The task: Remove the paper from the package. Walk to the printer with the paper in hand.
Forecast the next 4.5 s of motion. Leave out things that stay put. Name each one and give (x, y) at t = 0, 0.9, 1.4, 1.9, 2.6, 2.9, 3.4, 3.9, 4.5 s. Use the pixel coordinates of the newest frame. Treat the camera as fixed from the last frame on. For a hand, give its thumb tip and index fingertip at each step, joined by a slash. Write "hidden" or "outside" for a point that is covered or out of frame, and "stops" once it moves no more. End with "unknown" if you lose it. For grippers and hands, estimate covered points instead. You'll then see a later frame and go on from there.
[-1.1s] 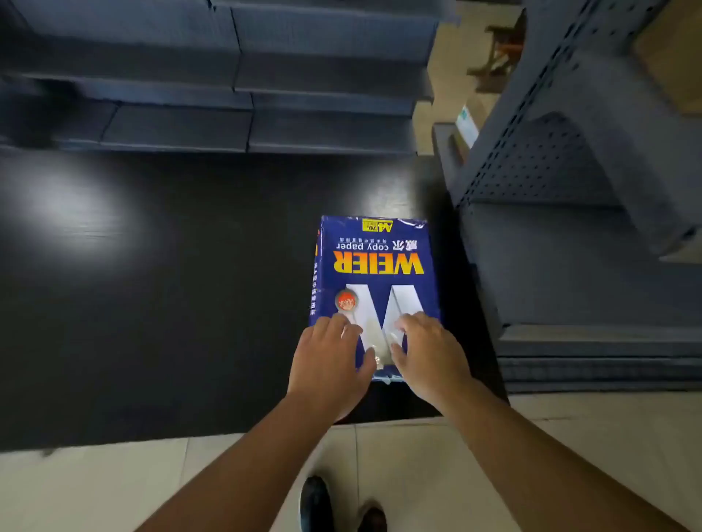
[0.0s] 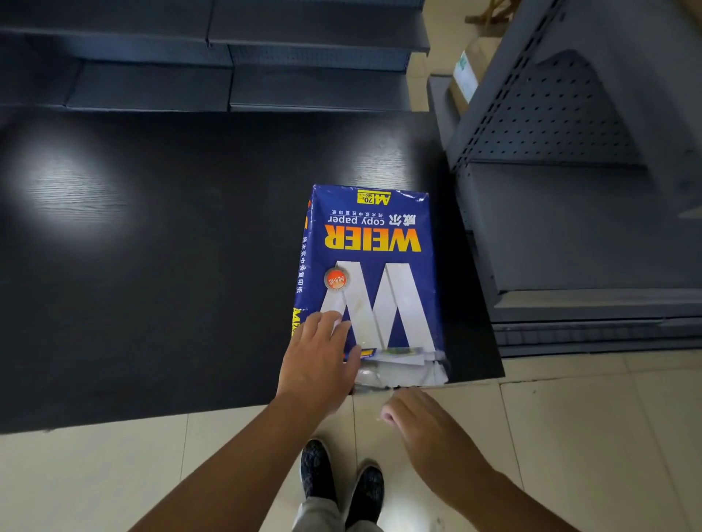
stack of white paper: (400, 373) (390, 374) (389, 367) (380, 382) (384, 452) outside outside hidden hidden
left hand: (360, 344)/(347, 323) (373, 371)/(349, 326) (371, 374)/(346, 327) (340, 388)/(306, 351) (311, 461)/(311, 419) outside outside unknown
right hand: (402, 423)/(393, 428) (408, 363)/(426, 355) (416, 369)/(414, 361) (435, 405)/(431, 398) (452, 456)/(441, 417) outside/(494, 522) outside unknown

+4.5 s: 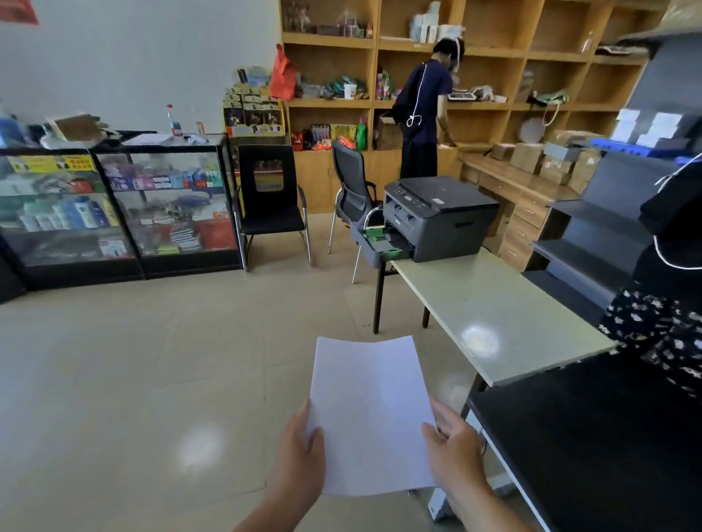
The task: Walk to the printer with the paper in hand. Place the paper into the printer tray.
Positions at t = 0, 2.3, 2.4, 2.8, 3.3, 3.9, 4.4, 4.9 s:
stack of white paper: (370, 415) (373, 222) (375, 226) (377, 230) (384, 227) (383, 230) (384, 228) (381, 219)
left hand: (317, 433)/(329, 398) (360, 220)/(366, 216) (361, 224)/(369, 220) (366, 225)/(372, 228) (367, 219)/(371, 222) (374, 222)/(379, 225) (375, 221)/(376, 223) (358, 221)/(353, 219)

